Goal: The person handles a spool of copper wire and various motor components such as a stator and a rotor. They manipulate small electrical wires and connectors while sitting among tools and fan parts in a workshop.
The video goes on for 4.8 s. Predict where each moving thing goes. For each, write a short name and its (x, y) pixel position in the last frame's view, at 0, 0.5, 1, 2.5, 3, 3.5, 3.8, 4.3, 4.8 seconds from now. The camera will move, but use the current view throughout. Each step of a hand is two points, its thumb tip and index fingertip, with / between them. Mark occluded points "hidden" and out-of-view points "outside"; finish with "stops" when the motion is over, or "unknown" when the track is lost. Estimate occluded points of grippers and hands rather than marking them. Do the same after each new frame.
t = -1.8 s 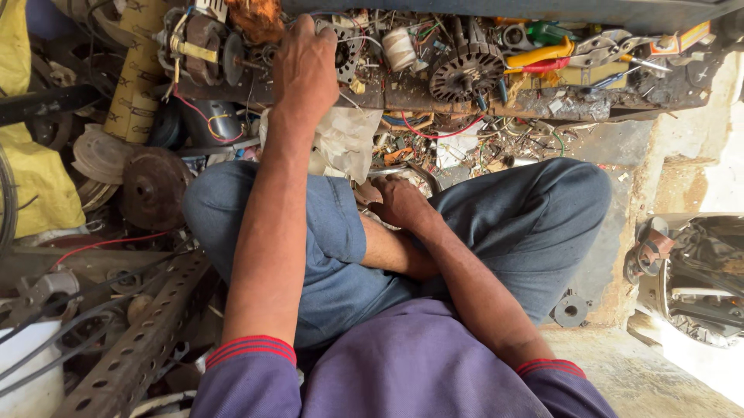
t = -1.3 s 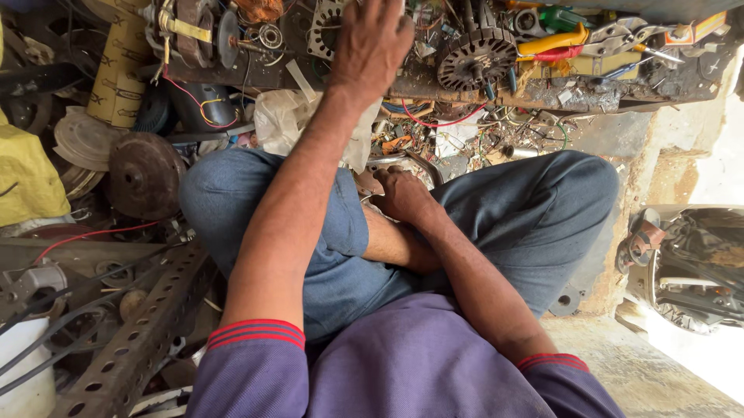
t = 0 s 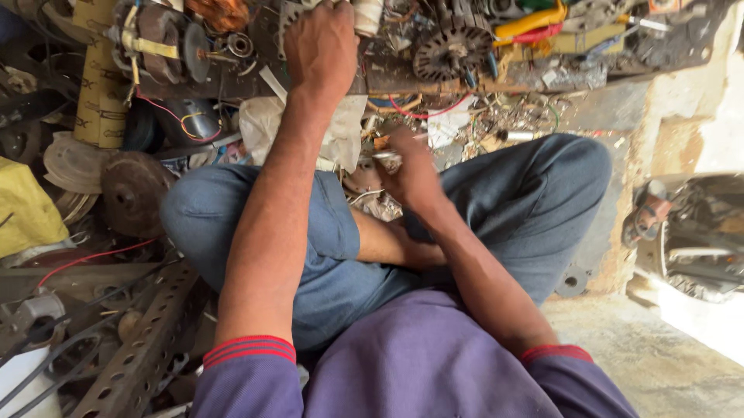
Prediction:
dark round slotted stator: (452, 52) (436, 64) (394, 41) (405, 33) stops
white thread spool: (369, 15) (365, 17) outside (378, 6) stops
left hand: (349, 26)/(340, 11) (360, 7)/outside (377, 0)/outside (373, 18)/outside (435, 80)/(434, 56) (418, 56)/(418, 49) (423, 63)/(422, 55) (425, 69)/(425, 60) (432, 59)/(432, 51)
right hand: (378, 159)/(392, 125) (414, 77)/(465, 14) (375, 73)/outside (463, 27)/(457, 24) (464, 66)/(473, 44) (465, 67)/(432, 95) (454, 70)/(428, 95) (444, 71)/(439, 91) (445, 69)/(440, 87)

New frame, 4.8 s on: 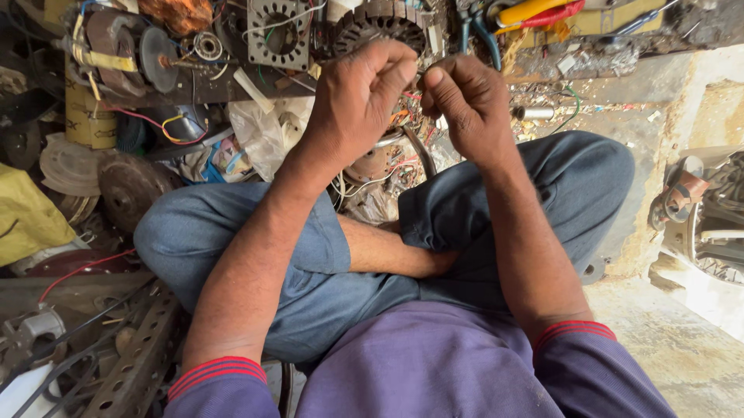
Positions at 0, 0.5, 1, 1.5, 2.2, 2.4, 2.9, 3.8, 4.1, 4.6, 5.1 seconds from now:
left hand: (415, 63)/(413, 53) (413, 69)/(408, 36) (414, 65)/(412, 63) (424, 67)/(423, 61) (411, 58)/(411, 57) (412, 61)/(408, 40) (412, 66)/(415, 46) (423, 69)/(424, 63) (423, 70)/(419, 64) stops
right hand: (432, 72)/(430, 90) (434, 78)/(430, 78) (434, 76)/(429, 78) (435, 74)/(434, 70) (423, 80)/(426, 70) (427, 77)/(428, 71) (431, 72)/(430, 68) (433, 75)/(432, 70) (440, 72)/(435, 78) (441, 70)/(432, 82) (442, 59)/(429, 85)

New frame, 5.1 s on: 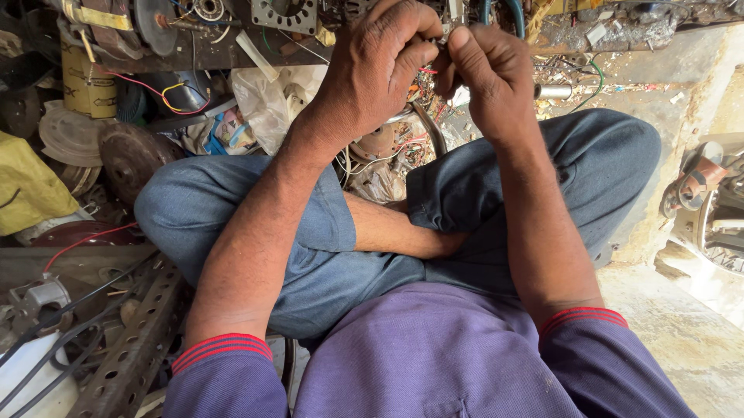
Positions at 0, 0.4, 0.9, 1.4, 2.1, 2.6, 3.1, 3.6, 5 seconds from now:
left hand: (434, 42)/(430, 37) (432, 43)/(429, 36) (433, 40)/(428, 31) (431, 41)/(429, 33) (435, 48)/(433, 39) (430, 32)/(426, 25) (430, 46)/(428, 33) (434, 35)/(441, 6) (443, 44)/(428, 43)
right hand: (458, 34)/(442, 62) (458, 36)/(439, 63) (444, 48)/(443, 52) (458, 33)/(442, 54) (456, 39)/(447, 68) (465, 34)/(452, 64) (449, 43)/(442, 64) (454, 38)/(443, 62) (458, 40)/(448, 55)

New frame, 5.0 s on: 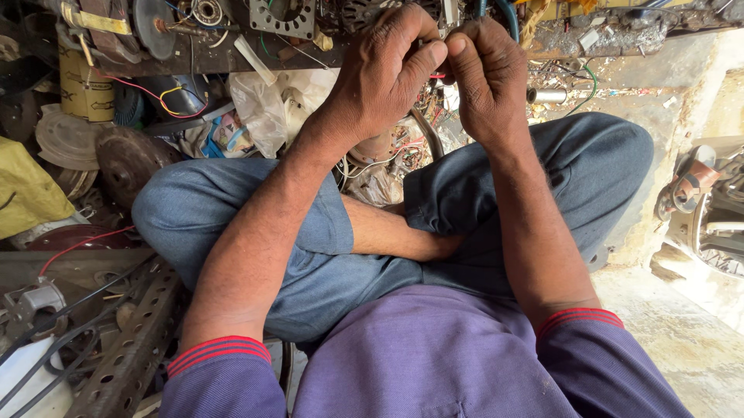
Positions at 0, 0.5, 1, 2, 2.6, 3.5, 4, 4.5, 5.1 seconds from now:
small thin metal pin tool: (444, 42) (447, 34) (445, 46) (448, 45) (445, 45) (461, 42) (454, 66) hidden hidden
left hand: (441, 46)/(426, 45) (434, 36)/(423, 44) (442, 50)/(445, 36) (446, 54)/(447, 35) (441, 47)/(443, 29) (443, 31)/(441, 49) (440, 46)/(439, 59) (457, 205)/(442, 210) (454, 226)/(441, 229)
right hand: (456, 42)/(446, 57) (466, 35)/(456, 47) (452, 45)/(452, 51) (462, 36)/(454, 57) (455, 44)/(450, 57) (457, 54)/(455, 42) (440, 71)/(457, 43) (699, 183)/(686, 187) (504, 198)/(493, 203)

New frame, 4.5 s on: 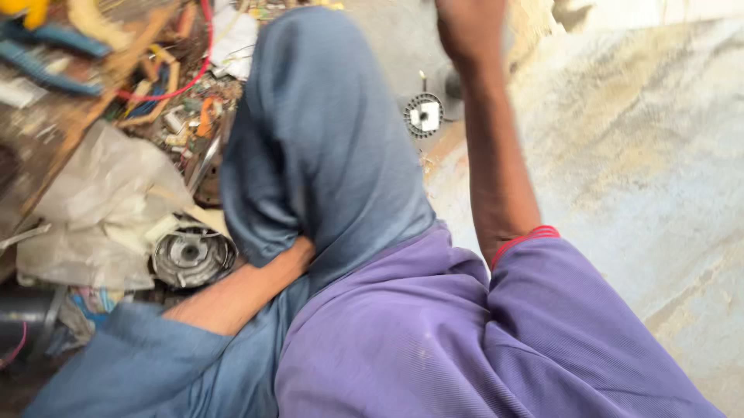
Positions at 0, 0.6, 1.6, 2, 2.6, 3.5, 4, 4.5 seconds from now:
copper-wound fan stator: hidden (360, 124) (366, 137) (360, 131) (365, 133) (364, 137) (400, 166) (387, 131)
left hand: (283, 208)/(280, 220) (320, 210)/(314, 222) (317, 215)/(312, 227) (317, 216)/(311, 228) (325, 214)/(320, 226) (312, 205)/(306, 216) (314, 206)/(309, 217) (323, 209)/(317, 219)
right hand: outside (368, 125)/(370, 134) (373, 139)/(371, 151) (366, 135)/(367, 142) (369, 138)/(372, 147) (365, 145)/(370, 149) (406, 165)/(410, 180) (393, 137)/(398, 146)

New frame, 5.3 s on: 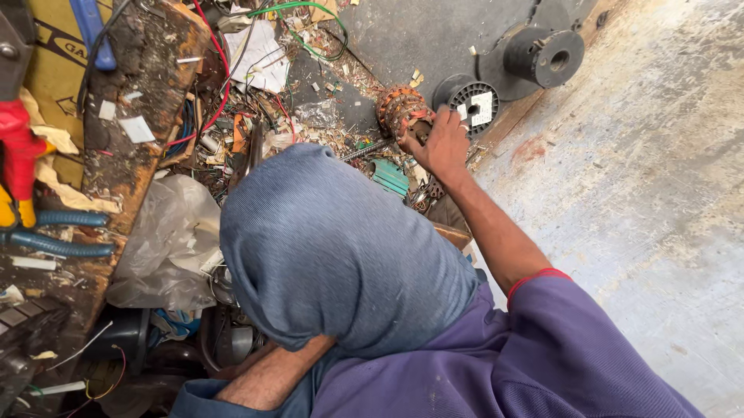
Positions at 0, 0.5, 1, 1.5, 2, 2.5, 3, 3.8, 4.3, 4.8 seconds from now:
small thin metal pin tool: hidden hidden hidden hidden hidden hidden hidden (83, 406) outside outside
copper-wound fan stator: (416, 128) (411, 121) (420, 122) (433, 132) (433, 132) (435, 133) (435, 133) (436, 110) hidden hidden
left hand: (357, 249)/(350, 257) (357, 246)/(351, 253) (357, 248)/(350, 255) (359, 248)/(351, 255) (359, 250)/(351, 256) (356, 248)/(348, 254) (354, 246)/(346, 252) outside outside outside
right hand: (404, 142)/(434, 114) (399, 148)/(433, 103) (410, 147)/(445, 103) (421, 158)/(452, 113) (418, 158)/(451, 112) (420, 158)/(451, 112) (421, 159)/(453, 112) (430, 122)/(454, 94) (449, 106)/(468, 75) outside

